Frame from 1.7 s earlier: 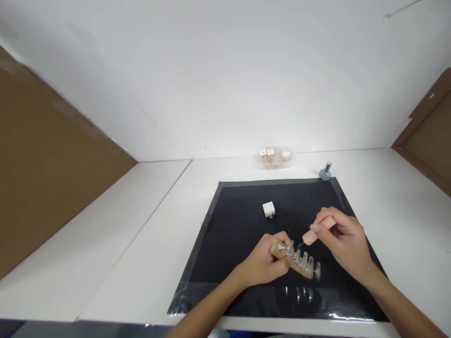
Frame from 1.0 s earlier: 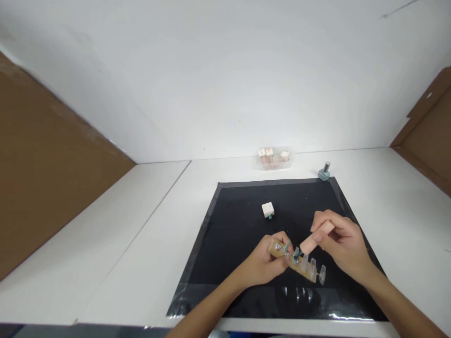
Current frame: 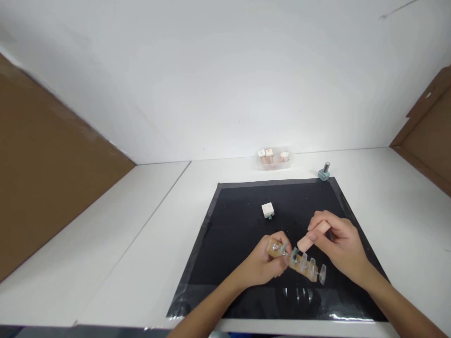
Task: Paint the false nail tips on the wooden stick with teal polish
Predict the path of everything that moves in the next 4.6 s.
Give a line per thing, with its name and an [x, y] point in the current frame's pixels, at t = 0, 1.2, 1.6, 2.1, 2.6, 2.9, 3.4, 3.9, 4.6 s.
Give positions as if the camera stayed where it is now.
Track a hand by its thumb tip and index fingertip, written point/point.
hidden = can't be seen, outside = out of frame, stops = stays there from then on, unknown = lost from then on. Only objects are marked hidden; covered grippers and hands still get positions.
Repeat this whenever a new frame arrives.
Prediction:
wooden stick with false nail tips: [296, 260] [292, 256] [293, 255] [291, 252] [292, 254] [292, 255] [293, 258] [292, 254] [285, 241]
polish brush with peach handle: [313, 237] [304, 232] [304, 233] [309, 237] [308, 237] [314, 234] [316, 230] [299, 231] [298, 232]
left hand: [293, 258]/[287, 257] [283, 244]/[275, 243] [283, 243]/[276, 243] [282, 244]/[275, 242] [281, 247]/[276, 247] [280, 248]/[276, 247] [281, 248]/[274, 247] [278, 244]/[273, 243] [281, 239]/[274, 240]
right hand: [304, 226]/[311, 238] [303, 230]/[301, 241] [304, 234]/[295, 238] [306, 232]/[306, 239] [306, 232]/[309, 242] [309, 229]/[312, 237] [311, 224]/[313, 232] [300, 230]/[296, 235] [298, 230]/[293, 234]

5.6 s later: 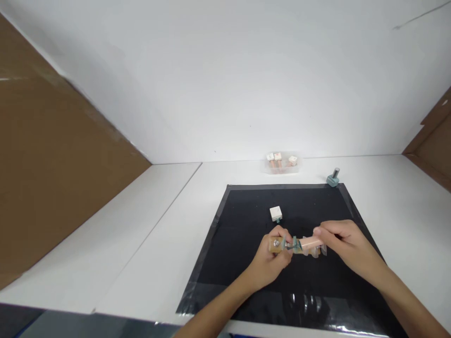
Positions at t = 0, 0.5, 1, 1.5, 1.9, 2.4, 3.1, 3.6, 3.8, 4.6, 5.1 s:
wooden stick with false nail tips: [297, 246] [302, 260] [303, 263] [299, 260] [300, 260] [298, 261] [297, 262] [297, 262] [297, 263] [301, 266] [301, 264]
polish brush with peach handle: [315, 241] [321, 234] [323, 237] [333, 240] [334, 241] [322, 238] [325, 234] [321, 236] [325, 240] [321, 238] [326, 241]
left hand: [294, 246]/[286, 246] [291, 251]/[285, 250] [300, 259]/[291, 256] [294, 262]/[292, 259] [293, 263]/[292, 258] [292, 264]/[290, 261] [295, 265]/[290, 262] [297, 266]/[290, 263] [296, 266]/[289, 264] [301, 265]/[291, 262] [300, 261]/[291, 259]
right hand: [313, 226]/[337, 252] [322, 225]/[317, 233] [322, 228]/[323, 241] [326, 227]/[331, 241] [329, 229]/[330, 242] [320, 227]/[322, 240] [319, 221]/[323, 237] [317, 222]/[322, 238] [318, 222]/[322, 238] [324, 227]/[321, 239] [328, 232]/[323, 239]

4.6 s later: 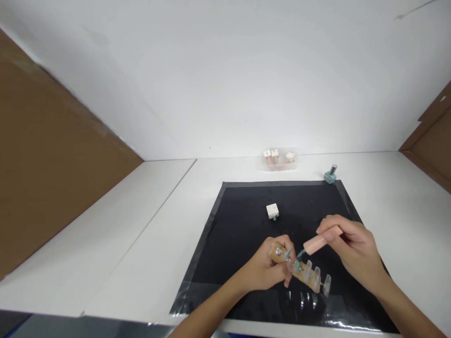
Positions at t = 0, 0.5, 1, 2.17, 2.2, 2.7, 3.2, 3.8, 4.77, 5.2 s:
wooden stick with false nail tips: [300, 268] [299, 265] [298, 263] [299, 260] [298, 260] [294, 260] stops
polish brush with peach handle: [321, 240] [327, 243] [330, 241] [327, 245] [326, 242] [323, 247] [325, 240] [326, 242] [322, 249] [320, 236]
left hand: [300, 268]/[289, 263] [298, 264]/[289, 260] [293, 259]/[287, 256] [292, 268]/[291, 259] stops
right hand: [324, 228]/[321, 240] [329, 234]/[324, 241] [331, 236]/[325, 244] [323, 237]/[326, 252] [324, 236]/[326, 251] [319, 234]/[322, 248] [319, 230]/[322, 244] [320, 227]/[323, 242] [317, 233]/[319, 247] [319, 227]/[320, 241]

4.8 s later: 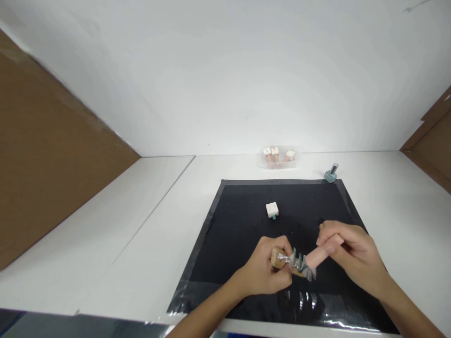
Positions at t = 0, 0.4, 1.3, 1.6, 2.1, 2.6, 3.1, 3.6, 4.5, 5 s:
wooden stick with false nail tips: [292, 263] [292, 262] [293, 256] [292, 256] [292, 257] [293, 259] [296, 262] [300, 272] [290, 278] [292, 282]
polish brush with peach handle: [322, 253] [320, 240] [323, 234] [324, 240] [320, 235] [318, 236] [319, 245] [325, 239] [326, 243] [323, 245]
left hand: [288, 269]/[285, 266] [287, 270]/[285, 267] [287, 262]/[285, 258] [288, 261]/[286, 258] [288, 262]/[285, 261] [290, 266]/[285, 264] [298, 264]/[286, 258] [293, 256]/[284, 254] [282, 250]/[282, 253] [285, 253]/[285, 257]
right hand: [317, 236]/[320, 251] [320, 230]/[321, 244] [322, 222]/[321, 235] [320, 224]/[320, 238] [317, 226]/[319, 239] [317, 225]/[319, 239] [322, 229]/[319, 239] [327, 230]/[321, 236] [317, 241]/[323, 244] [315, 245]/[314, 251]

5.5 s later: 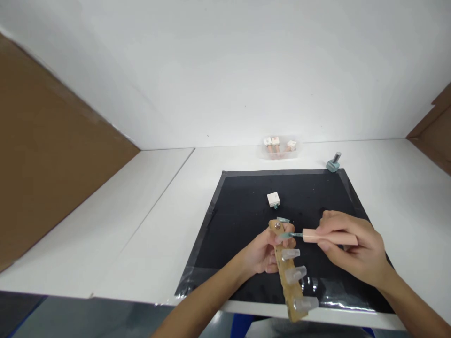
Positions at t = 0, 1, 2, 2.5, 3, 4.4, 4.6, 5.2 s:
wooden stick with false nail tips: [289, 268] [292, 266] [292, 271] [293, 273] [294, 275] [293, 272] [293, 272] [303, 257]
polish brush with peach handle: [327, 237] [324, 239] [323, 242] [327, 238] [326, 246] [325, 250] [334, 245] [335, 206]
left hand: [283, 241]/[282, 243] [289, 241]/[289, 243] [289, 245]/[287, 245] [289, 248]/[289, 246] [292, 258]/[287, 257] [291, 255]/[287, 255] [290, 254]/[286, 254] [291, 253]/[289, 248]
right hand: [317, 238]/[314, 242] [317, 237]/[314, 245] [318, 235]/[314, 245] [317, 233]/[318, 245] [329, 249]/[313, 250] [320, 243]/[319, 255] [323, 240]/[320, 253] [333, 203]/[328, 205]

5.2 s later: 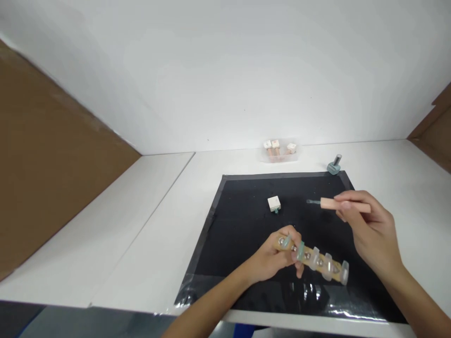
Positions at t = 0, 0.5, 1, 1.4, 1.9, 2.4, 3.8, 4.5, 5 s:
wooden stick with false nail tips: [311, 258] [317, 246] stops
polish brush with peach handle: [341, 205] [328, 196] [334, 193] [336, 193] [337, 193] [333, 196] [336, 196] [336, 196] [352, 206]
white square polish bottle: [274, 204] [274, 204] [274, 204] [274, 204] [274, 204] [274, 204] [274, 204] [275, 208] [278, 212]
left hand: [298, 254]/[295, 250] [306, 245]/[296, 234] [308, 251]/[303, 237] [275, 241]/[276, 230] [280, 226]/[274, 213] [286, 227]/[277, 213] [265, 219]/[275, 196] [275, 216]/[283, 201] [276, 223]/[283, 204]
right hand: [340, 202]/[334, 204] [322, 196]/[314, 194] [330, 191]/[321, 189] [332, 191]/[322, 190] [333, 193]/[322, 190] [329, 195]/[318, 193] [331, 194]/[320, 193] [332, 194]/[320, 193] [351, 208]/[337, 200]

